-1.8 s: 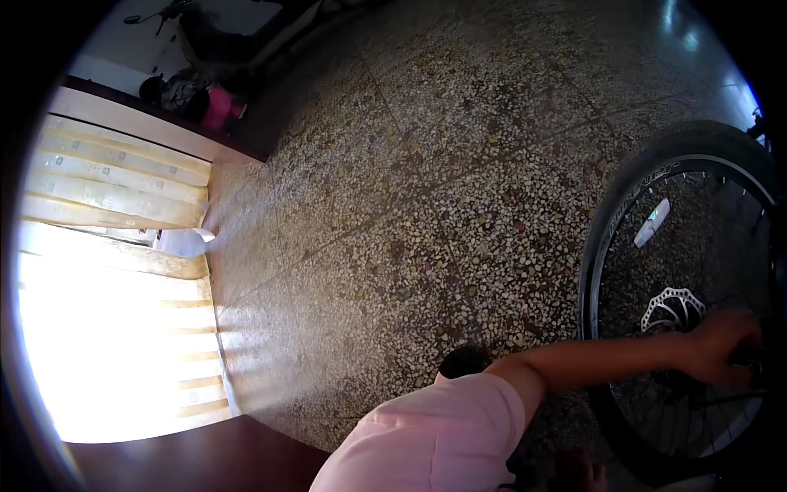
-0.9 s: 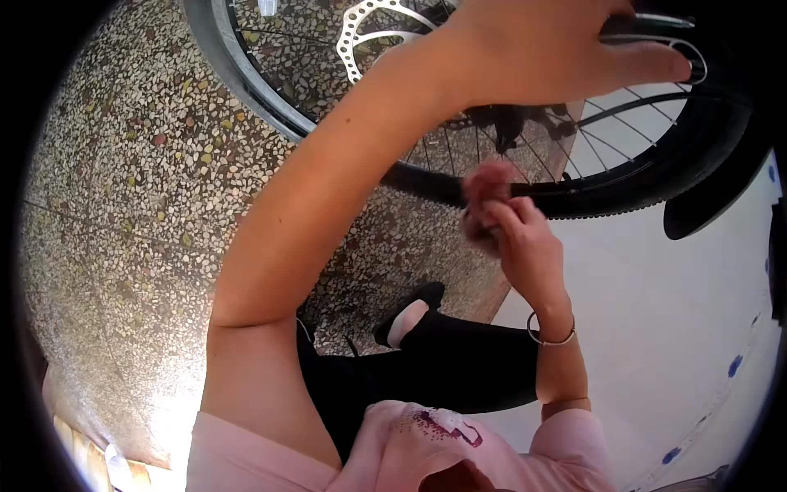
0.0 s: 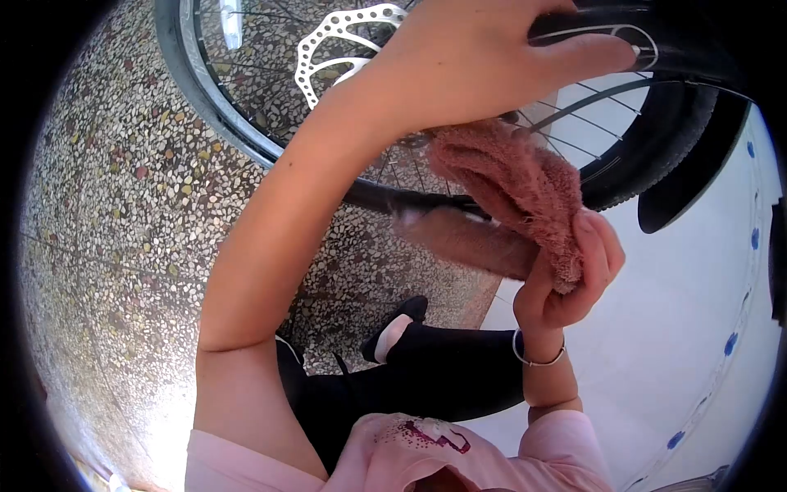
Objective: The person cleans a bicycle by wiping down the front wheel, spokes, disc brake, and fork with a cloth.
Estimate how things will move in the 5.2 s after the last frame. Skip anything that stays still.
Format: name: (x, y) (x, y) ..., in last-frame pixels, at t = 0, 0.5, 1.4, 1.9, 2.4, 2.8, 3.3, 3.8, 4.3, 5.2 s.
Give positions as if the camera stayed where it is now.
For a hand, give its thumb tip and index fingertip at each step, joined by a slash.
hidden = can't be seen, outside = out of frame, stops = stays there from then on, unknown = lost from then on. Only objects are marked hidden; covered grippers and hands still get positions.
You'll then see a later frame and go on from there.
pink cleaning cloth: (504, 203) (445, 245) (528, 182) (480, 190) (465, 179) (435, 205) (592, 168) (515, 172) (545, 202) (509, 190)
left hand: (668, 87)/(584, 44) (631, 56)/(568, 45) (658, 57)/(579, 46) (667, 58)/(590, 44) (663, 67)/(588, 38) outside/(566, 4) outside/(555, 8) (586, 18)/(577, 31) (571, 27)/(571, 28) (580, 9)/(560, 45)
right hand: (539, 233)/(559, 201) (496, 239)/(485, 199) (574, 163)/(577, 142) (516, 166)/(511, 138) (503, 177)/(512, 136) (460, 239)/(458, 202) (618, 205)/(642, 165) (528, 187)/(549, 144) (580, 214)/(589, 185) (530, 204)/(533, 178)

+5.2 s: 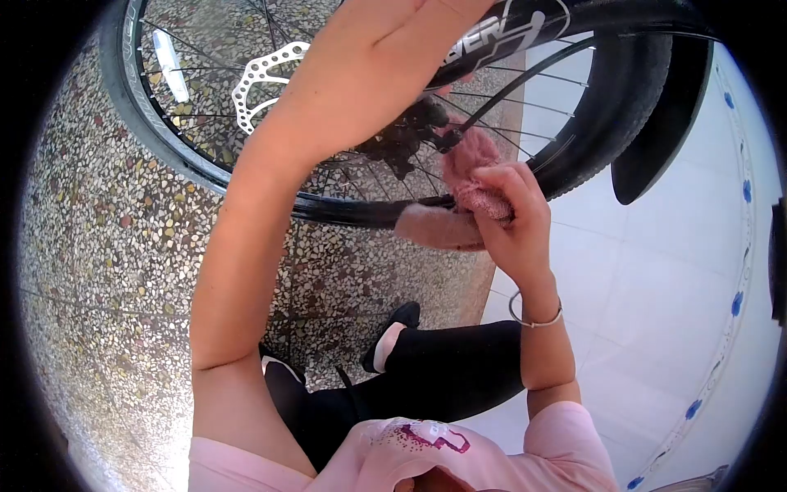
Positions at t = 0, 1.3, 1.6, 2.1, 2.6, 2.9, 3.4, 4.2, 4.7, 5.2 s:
pink cleaning cloth: (461, 191) (451, 228) (502, 173) (455, 179) (528, 166) (439, 188) (460, 148) (431, 192) (422, 240) (430, 209)
left hand: outside/(466, 32) outside/(452, 41) outside/(456, 40) outside/(471, 41) outside/(464, 43) outside/(471, 47) outside/(473, 38) (485, 8)/(463, 43) (441, 237)/(458, 208) (438, 231)/(421, 178)
right hand: (487, 201)/(484, 174) (493, 216)/(482, 200) (544, 182)/(549, 147) (489, 186)/(474, 145) (559, 181)/(575, 147) (468, 185)/(464, 145) (473, 175)/(469, 145) (457, 202)/(443, 176) (457, 239)/(434, 215) (503, 233)/(488, 233)

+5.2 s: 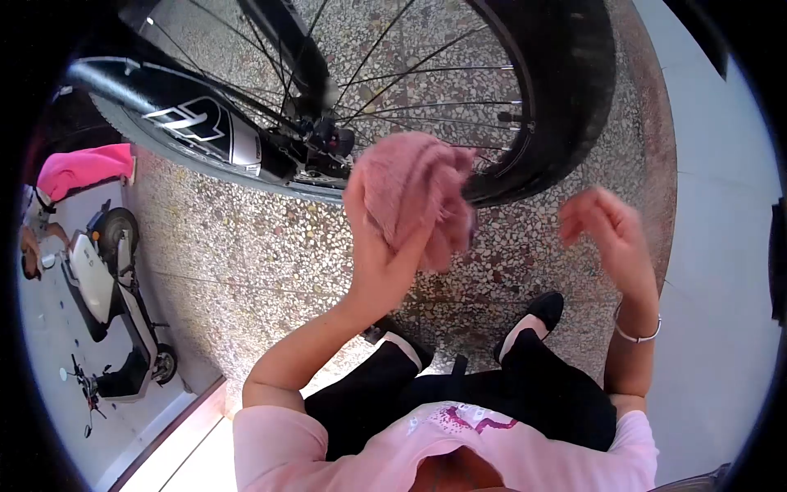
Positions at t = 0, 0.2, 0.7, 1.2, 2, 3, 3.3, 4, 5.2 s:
pink cleaning cloth: (416, 197) (433, 149) (390, 182) (410, 201) (548, 251) (537, 202) (58, 374) (251, 101) (259, 52)
left hand: (431, 220)/(398, 165) (445, 173)/(415, 128) (402, 195)/(374, 177) (415, 211)/(400, 196) (535, 278)/(540, 241) (589, 258)/(554, 138) unknown
right hand: (579, 205)/(562, 207) (594, 164)/(578, 173) (569, 149)/(555, 151) (565, 153)/(551, 154) (565, 201)/(552, 210) (601, 224)/(562, 212) (288, 477)/outside (225, 175)/(183, 145) (246, 43)/outside

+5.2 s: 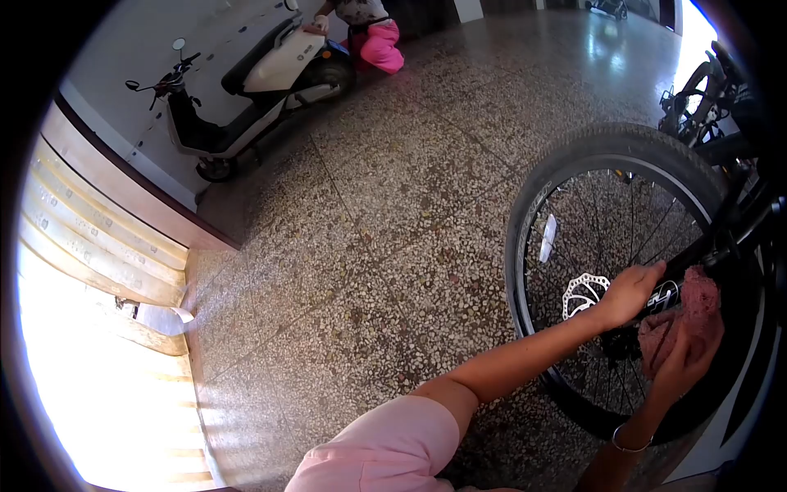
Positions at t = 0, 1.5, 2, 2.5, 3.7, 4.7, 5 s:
pink cleaning cloth: (682, 322) (638, 220) (618, 209) (579, 214) (649, 201) (586, 227) (567, 221)
left hand: (657, 270)/(657, 276) (620, 184)/(615, 161) (613, 185)/(612, 177) (547, 181)/(554, 177) (665, 225)/(666, 188) (563, 207)/(548, 189) (544, 201)/(528, 187)
right hand: (690, 323)/(714, 306) (703, 312)/(713, 295) (685, 276)/(687, 270) (680, 279)/(657, 274) (690, 294)/(671, 302) (682, 282)/(661, 274) (681, 283)/(660, 272)

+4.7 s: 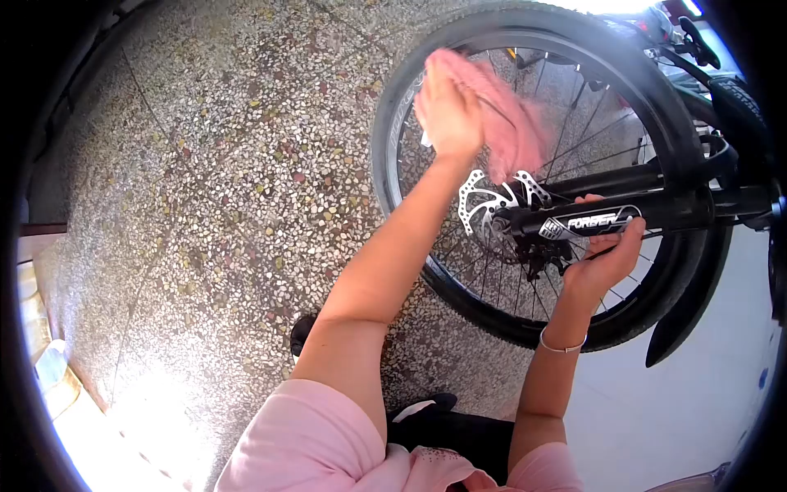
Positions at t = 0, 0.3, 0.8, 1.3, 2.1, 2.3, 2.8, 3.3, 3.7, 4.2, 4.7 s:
pink cleaning cloth: (498, 117) (481, 108) (467, 130) (405, 154) (404, 154) (461, 158) (429, 145) (435, 129) (513, 151) (498, 128) (562, 135)
left hand: (469, 89)/(446, 64) (448, 79)/(423, 57) (425, 109)/(419, 91) (367, 127)/(363, 124) (476, 128)/(471, 125) (479, 116)/(467, 115) (504, 149)/(499, 144) (522, 109)/(512, 109) (543, 95)/(546, 103) (568, 160)/(577, 138) (601, 172)/(619, 163)

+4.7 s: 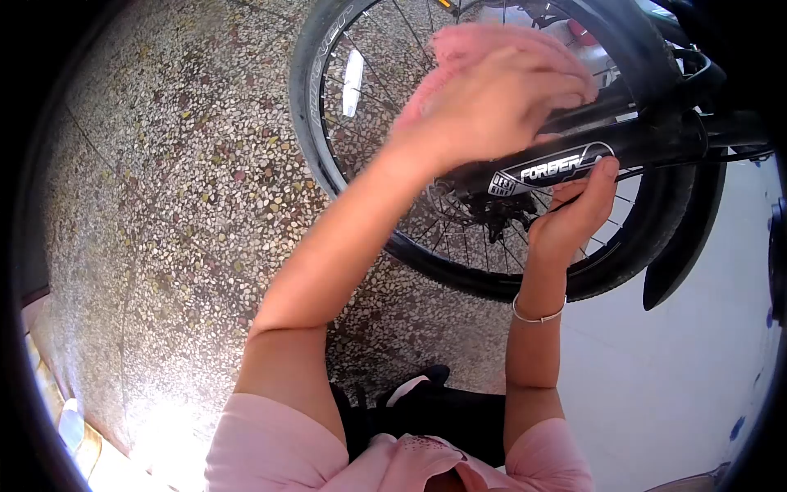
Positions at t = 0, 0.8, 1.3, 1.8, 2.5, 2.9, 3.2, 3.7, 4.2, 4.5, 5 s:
pink cleaning cloth: (486, 59) (338, 97) (377, 122) (364, 134) (360, 267) (527, 295) (615, 261) (587, 197) (643, 227) (577, 267) (510, 354)
left hand: (547, 96)/(569, 81) (357, 17)/(374, 31) (417, 82)/(430, 95) (396, 175)/(406, 166) (423, 211)/(420, 202) (528, 307)/(544, 289) (604, 281)/(635, 230) (565, 200)/(568, 133) (550, 187)/(560, 130) (552, 200)/(566, 141) (588, 200)/(618, 152)
right hand: (610, 156)/(587, 139) (614, 155)/(567, 154) (609, 149)/(578, 162) (607, 148)/(576, 132) (615, 156)/(575, 136) (614, 231)/(608, 214) (557, 303)/(625, 207) (578, 210)/(595, 195) (672, 211)/(680, 184) (586, 266)/(599, 242) (518, 339)/(510, 319)

